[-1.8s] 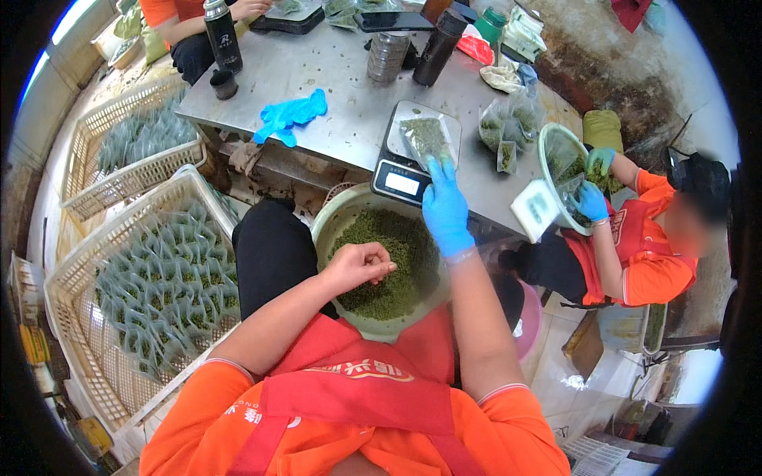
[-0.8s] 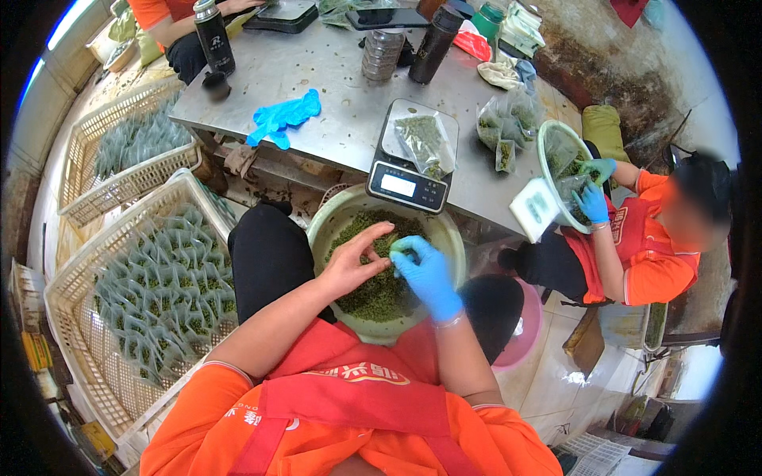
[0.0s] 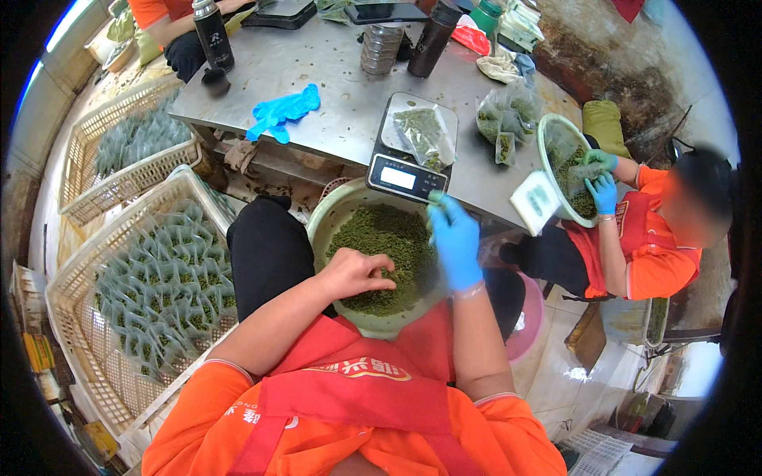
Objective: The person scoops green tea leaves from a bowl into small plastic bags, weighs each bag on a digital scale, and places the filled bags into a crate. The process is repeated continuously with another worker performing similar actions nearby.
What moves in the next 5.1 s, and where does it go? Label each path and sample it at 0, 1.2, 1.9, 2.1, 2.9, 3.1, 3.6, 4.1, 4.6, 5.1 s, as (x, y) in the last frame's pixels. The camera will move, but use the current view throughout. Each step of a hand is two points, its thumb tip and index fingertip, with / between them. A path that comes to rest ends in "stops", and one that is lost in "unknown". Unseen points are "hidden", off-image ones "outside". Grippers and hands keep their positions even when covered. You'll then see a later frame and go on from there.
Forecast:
small green sprig: hidden (408, 224) (437, 211) (450, 176) (435, 168) (435, 168) (435, 168) hidden hidden hidden
left hand: (390, 285)/(385, 269) (382, 252)/(384, 230) (383, 261)/(380, 271) (384, 251)/(383, 264) (378, 242)/(379, 269) (382, 245)/(377, 274) (383, 251)/(375, 276) (391, 267)/(390, 263) (391, 270)/(390, 261) (361, 227)/(366, 209)
right hand: (428, 210)/(431, 200) (431, 227)/(431, 224) (447, 217)/(447, 216) (458, 183)/(457, 182) (381, 257)/(381, 244) (384, 258)/(386, 250) (411, 242)/(412, 238) (434, 172)/(449, 165) (435, 164)/(438, 151) (453, 202)/(453, 184)

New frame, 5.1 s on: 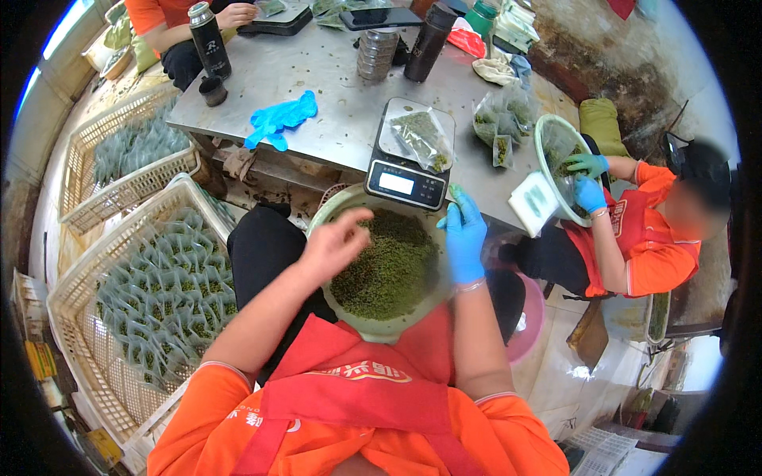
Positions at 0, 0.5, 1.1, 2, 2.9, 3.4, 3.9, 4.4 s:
small clear bag of green leaves: (421, 139) (422, 135) (366, 168) (341, 162) (76, 318) hidden hidden hidden
small clear bag of green leaves: (502, 150) (502, 150) (502, 150) (507, 154) (429, 132) stops
left hand: (361, 233)/(366, 215) (344, 182)/(342, 173) (350, 190)/(346, 160) (350, 174)/(323, 157) (76, 321)/(73, 327) (109, 292)/(106, 288) (244, 234)/(244, 219) (356, 226)/(358, 214)
right hand: (452, 206)/(452, 188) (427, 175)/(427, 158) (362, 197)/(354, 183) (509, 157)/(515, 149) (402, 235)/(396, 225) (390, 268)/(393, 252) (376, 286)/(378, 281) (423, 163)/(429, 145)

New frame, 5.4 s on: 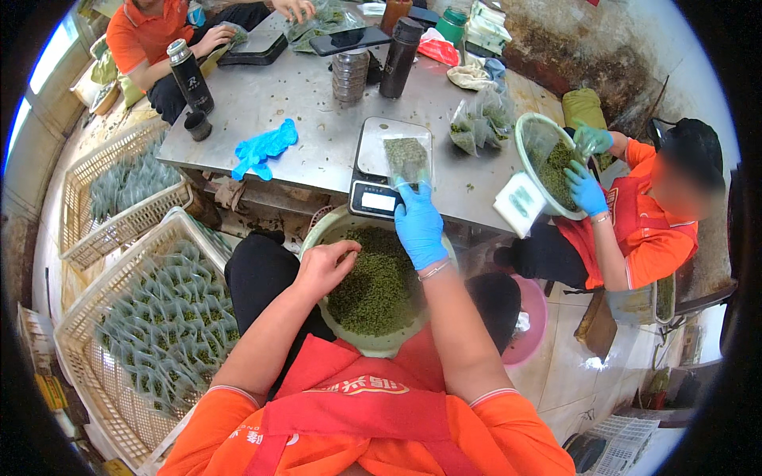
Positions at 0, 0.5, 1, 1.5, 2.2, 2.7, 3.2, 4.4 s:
left hand: (353, 257)/(357, 249) (378, 275)/(382, 260) (367, 267)/(365, 258) (363, 263)/(360, 258) (368, 265)/(367, 265) (371, 290)/(367, 288) (362, 271)/(362, 270) (374, 288)/(373, 284)
right hand: (406, 205)/(400, 179) (388, 265)/(391, 258) (425, 244)/(422, 236) (395, 233)/(402, 228) (382, 270)/(379, 265) (395, 273)/(394, 267) (428, 220)/(415, 216) (382, 287)/(380, 281)

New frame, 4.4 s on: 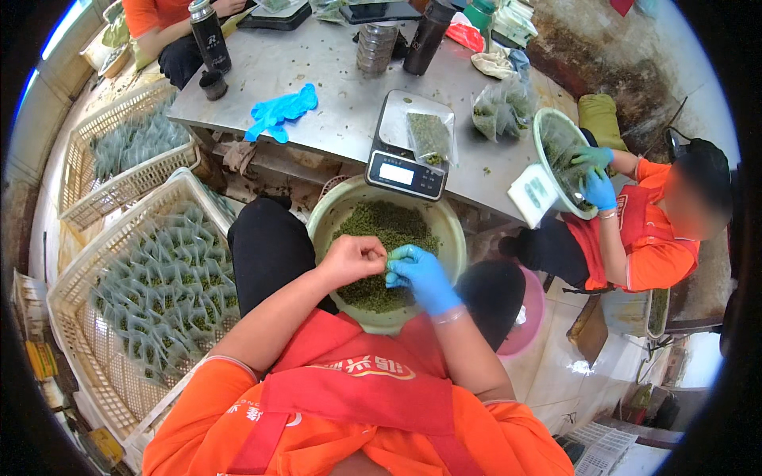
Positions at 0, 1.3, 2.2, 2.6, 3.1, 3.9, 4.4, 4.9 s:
small clear bag of green leaves: (430, 137) (430, 137) (430, 136) (353, 159) (362, 155) (348, 158) stops
left hand: (384, 262)/(382, 259) (386, 251)/(380, 255) (351, 175)/(341, 178) (353, 176)/(343, 156) (343, 185)/(349, 149) (350, 172)/(333, 146) (352, 171)/(329, 148) (359, 171)/(331, 146)
right hand: (392, 262)/(391, 256) (391, 253)/(389, 247) (427, 173)/(429, 157) (371, 173)/(368, 165) (358, 183)/(356, 169) (478, 140)/(487, 128) (504, 152)/(505, 151) (516, 138)/(519, 129)

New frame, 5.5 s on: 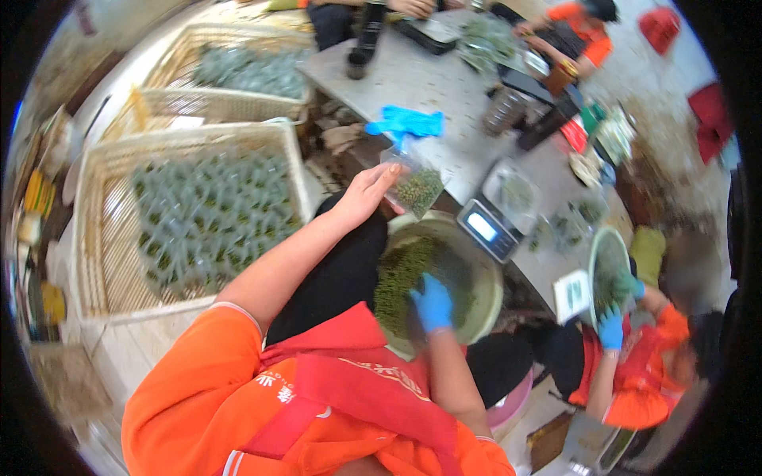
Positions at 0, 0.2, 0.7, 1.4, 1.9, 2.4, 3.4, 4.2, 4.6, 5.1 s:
small clear bag of green leaves: (414, 183) (294, 155) (121, 188) hidden hidden hidden hidden hidden hidden hidden
small clear bag of green leaves: (514, 193) (514, 193) (514, 193) (514, 193) (523, 198) (521, 202) (520, 200) (469, 197) (460, 199) (463, 206)
left hand: (396, 168)/(406, 171) (263, 152)/(277, 152) (128, 187)/(125, 195) (392, 241)/(398, 230) (434, 276)/(438, 268) (438, 279)/(440, 273) (444, 276)/(433, 267) (444, 210)/(442, 195) (448, 215)/(454, 185) (444, 213)/(464, 188)
right hand: (415, 293)/(425, 278) (412, 305)/(414, 302) (433, 303)/(436, 303) (446, 303)/(443, 299) (505, 238)/(516, 214) (504, 243)/(510, 228) (458, 302)/(460, 293) (477, 214)/(478, 217) (461, 224)/(465, 212) (453, 230)/(452, 209)

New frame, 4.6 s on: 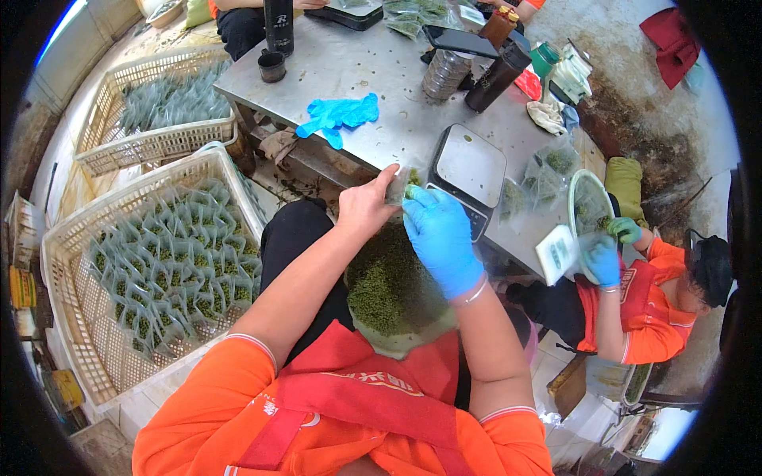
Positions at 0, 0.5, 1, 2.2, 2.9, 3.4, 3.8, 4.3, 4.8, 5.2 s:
small clear bag of green leaves: (406, 184) (412, 191) (397, 179) (105, 280) hidden hidden hidden hidden hidden hidden
small clear bag of green leaves: (512, 199) (512, 199) (514, 200) (470, 168) stops
small green sprig: hidden hidden hidden hidden (405, 283) (450, 259) (483, 194) hidden hidden hidden
left hand: (399, 203)/(397, 170) (394, 202)/(408, 171) (405, 197)/(383, 164) (115, 284)/(105, 287) (399, 294)/(405, 273) (401, 280)/(404, 278) (406, 289)/(403, 284) (411, 275)/(409, 283) (408, 272)/(399, 285) (433, 241)/(439, 226)
right hand: (413, 215)/(413, 201) (407, 219)/(401, 197) (507, 220)/(518, 202) (408, 278)/(410, 261) (408, 287)/(408, 281) (455, 260)/(452, 256) (488, 200)/(488, 193) (449, 262)/(456, 241) (432, 286)/(429, 276) (483, 219)/(491, 207)

